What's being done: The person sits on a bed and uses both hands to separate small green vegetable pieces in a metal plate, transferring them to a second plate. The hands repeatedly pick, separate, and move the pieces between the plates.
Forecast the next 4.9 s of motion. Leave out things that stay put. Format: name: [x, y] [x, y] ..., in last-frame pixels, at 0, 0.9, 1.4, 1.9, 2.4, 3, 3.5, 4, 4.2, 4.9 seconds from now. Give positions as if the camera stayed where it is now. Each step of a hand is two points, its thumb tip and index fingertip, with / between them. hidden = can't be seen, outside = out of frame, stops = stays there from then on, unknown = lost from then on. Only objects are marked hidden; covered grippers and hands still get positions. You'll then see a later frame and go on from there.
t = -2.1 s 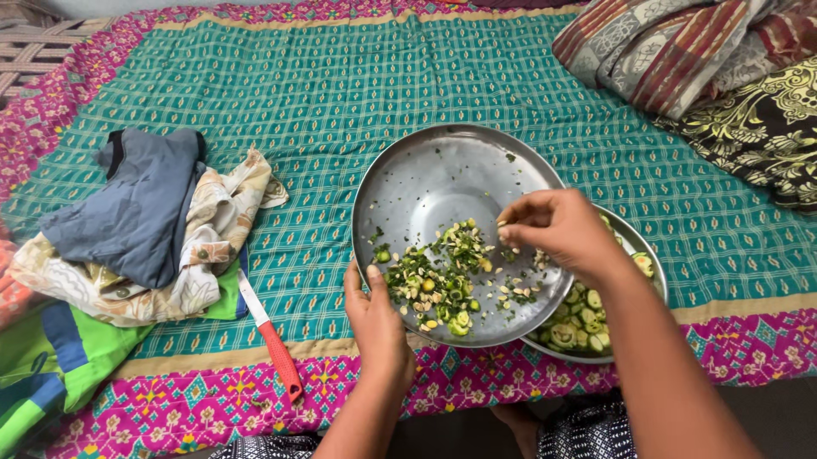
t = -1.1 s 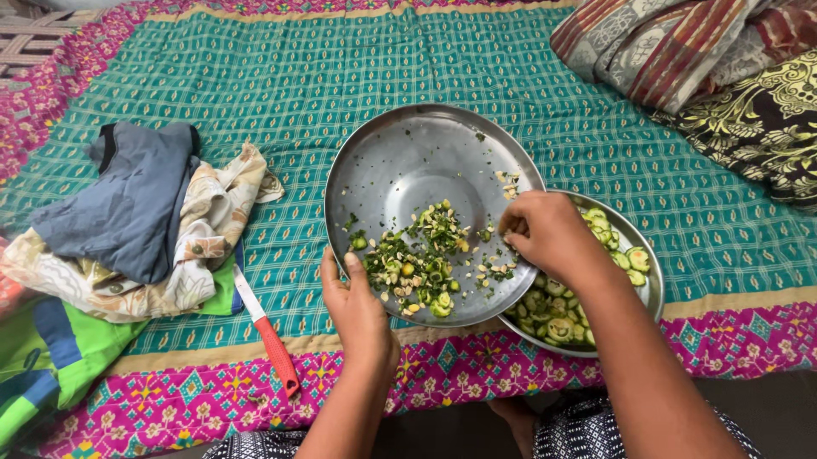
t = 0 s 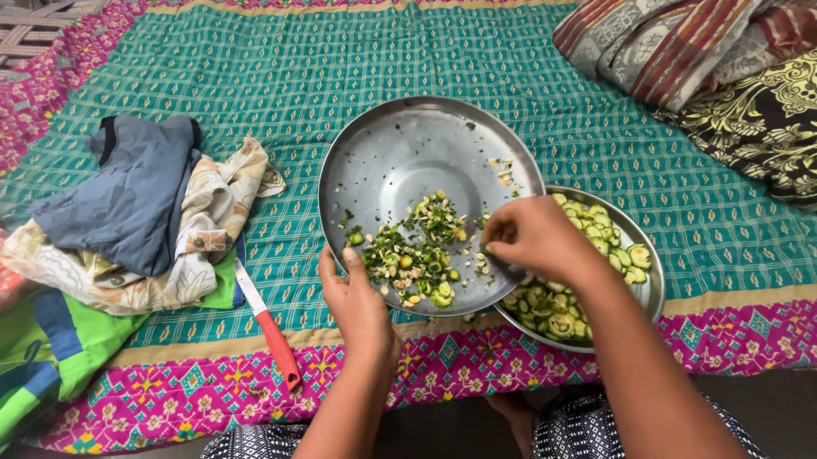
steel plate with vegetable scraps: [433, 207] [443, 216] [441, 216] [394, 255] [383, 259] stops
left hand: [348, 248]/[342, 230] [356, 251]/[359, 237] [358, 250]/[358, 236] [340, 303]/[322, 294] [353, 285]/[360, 264] [371, 296]/[375, 295] [344, 295]/[362, 288] [359, 271]/[365, 273] [357, 269]/[369, 267] [359, 291]/[362, 286]
right hand: [493, 249]/[487, 238] [472, 235]/[467, 218] [425, 273]/[424, 261] [431, 297]/[421, 293] [423, 323]/[423, 311] [421, 317]/[418, 301] [449, 275]/[447, 265] [480, 230]/[472, 223] [402, 268]/[398, 260] [404, 271]/[399, 267]

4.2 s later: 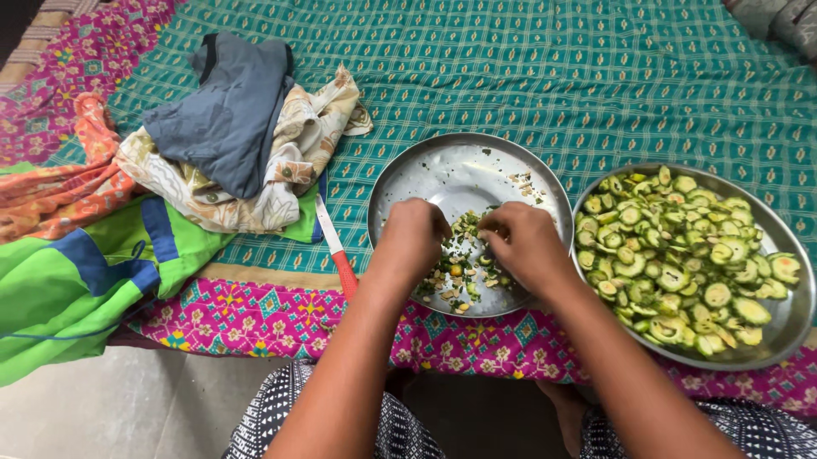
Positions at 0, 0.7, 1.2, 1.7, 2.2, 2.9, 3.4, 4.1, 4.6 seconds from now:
left hand: [435, 229]/[448, 229] [432, 254]/[436, 249] [428, 234]/[434, 224] [487, 228]/[487, 218] [660, 270]/[675, 211] [441, 257]/[439, 252] [436, 259]/[440, 257] [446, 242]/[445, 237] [629, 262]/[664, 211]
right hand: [485, 236]/[481, 226] [487, 240]/[480, 233] [460, 296]/[456, 288] [541, 249]/[542, 236] [697, 220]/[706, 202] [466, 295]/[459, 285] [499, 264]/[488, 259] [486, 272]/[491, 263] [698, 204]/[689, 198]

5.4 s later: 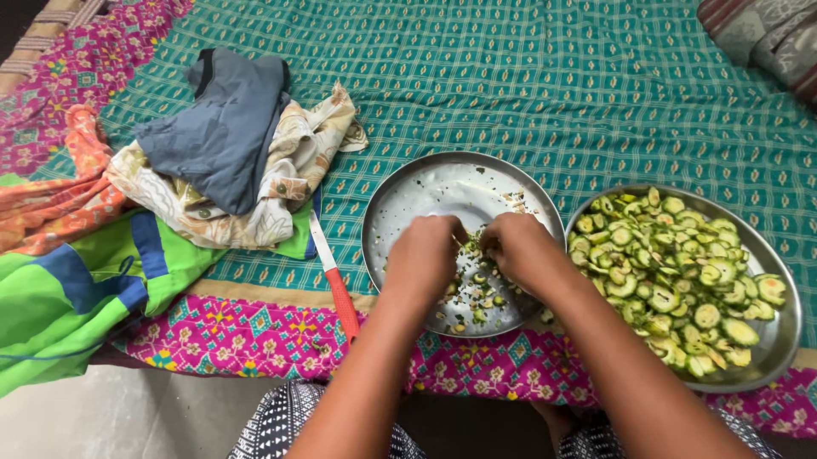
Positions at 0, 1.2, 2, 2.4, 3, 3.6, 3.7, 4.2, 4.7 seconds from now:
left hand: [446, 247]/[461, 238] [465, 255]/[483, 248] [402, 235]/[417, 233] [396, 266]/[402, 261] [399, 243]/[402, 239] [428, 265]/[433, 263] [426, 259]/[430, 256] [428, 247]/[441, 247] [415, 246]/[411, 235]
right hand: [496, 251]/[482, 242] [509, 266]/[506, 260] [423, 290]/[427, 285] [444, 268]/[443, 269] [453, 295]/[444, 284] [471, 248]/[457, 251] [460, 257]/[455, 256] [463, 239]/[460, 241] [460, 274]/[461, 266]

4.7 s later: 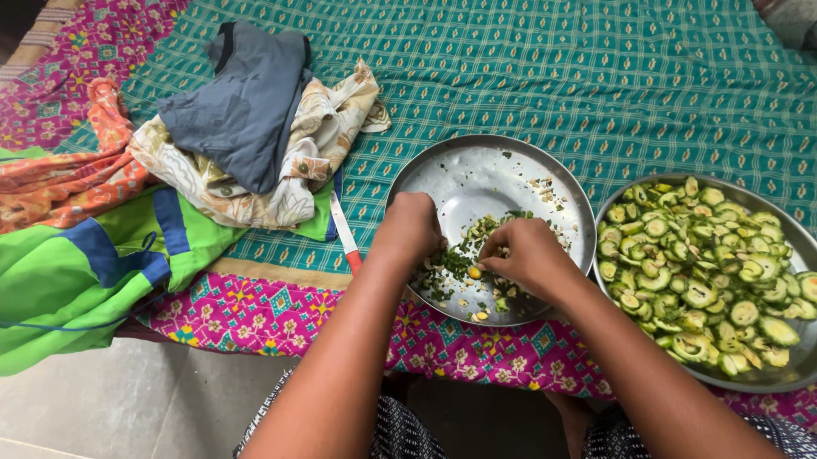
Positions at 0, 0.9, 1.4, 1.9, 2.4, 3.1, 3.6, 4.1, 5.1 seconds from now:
left hand: [435, 238]/[431, 227] [450, 228]/[455, 227] [450, 199]/[451, 196] [440, 229]/[436, 225] [440, 217]/[436, 217] [426, 233]/[428, 223] [440, 232]/[438, 220] [695, 271]/[704, 259] [408, 257]/[424, 248]
right hand: [482, 269]/[483, 260] [512, 226]/[508, 223] [506, 257]/[510, 251] [542, 212]/[543, 205] [523, 257]/[526, 247] [524, 242]/[516, 245] [528, 242]/[516, 243] [726, 215]/[702, 208] [462, 280]/[433, 259]

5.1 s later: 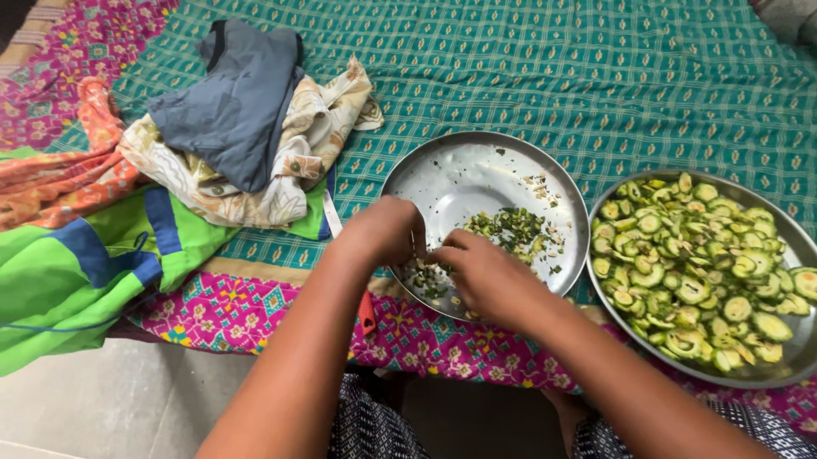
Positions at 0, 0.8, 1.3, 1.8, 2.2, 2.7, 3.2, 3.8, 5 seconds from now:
left hand: [405, 257]/[421, 248] [413, 235]/[417, 229] [412, 254]/[416, 244] [410, 242]/[415, 234] [422, 213]/[426, 210] [423, 238]/[428, 231] [440, 246]/[426, 224] [446, 215]/[440, 218] [428, 254]/[447, 251]
right hand: [459, 279]/[430, 259] [434, 271]/[438, 262] [463, 242]/[460, 250] [446, 251]/[441, 245] [441, 245]/[446, 241] [447, 253]/[445, 248] [451, 246]/[453, 240] [458, 298]/[451, 291] [472, 314]/[468, 303]

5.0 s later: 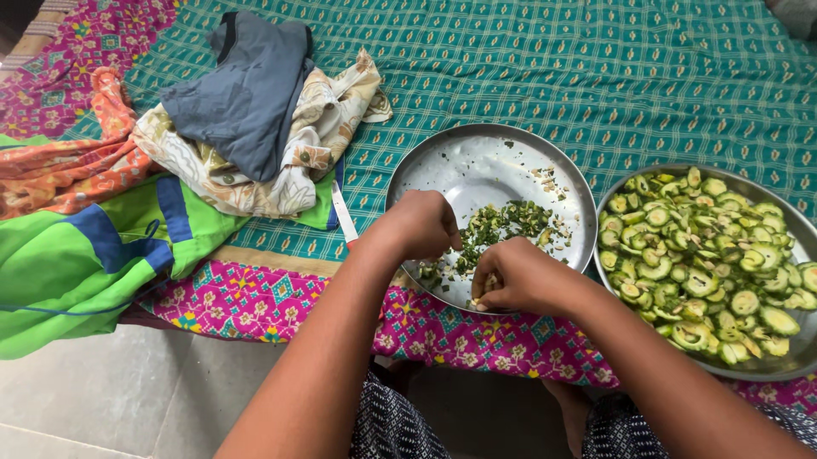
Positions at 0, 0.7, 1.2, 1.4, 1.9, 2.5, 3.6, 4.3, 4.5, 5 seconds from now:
left hand: [438, 248]/[457, 245] [460, 257]/[461, 242] [470, 242]/[462, 244] [486, 213]/[489, 222] [507, 198]/[514, 224] [478, 221]/[481, 213] [499, 247]/[498, 248] [488, 252]/[489, 249] [494, 249]/[492, 250] [485, 265]/[489, 246]
right hand: [481, 308]/[477, 297] [490, 293]/[481, 284] [486, 289]/[486, 287] [506, 246]/[489, 251] [518, 242]/[487, 239] [741, 197]/[699, 197] [596, 223]/[585, 215] [530, 249]/[526, 250] [539, 240]/[532, 243] [515, 271]/[518, 262]

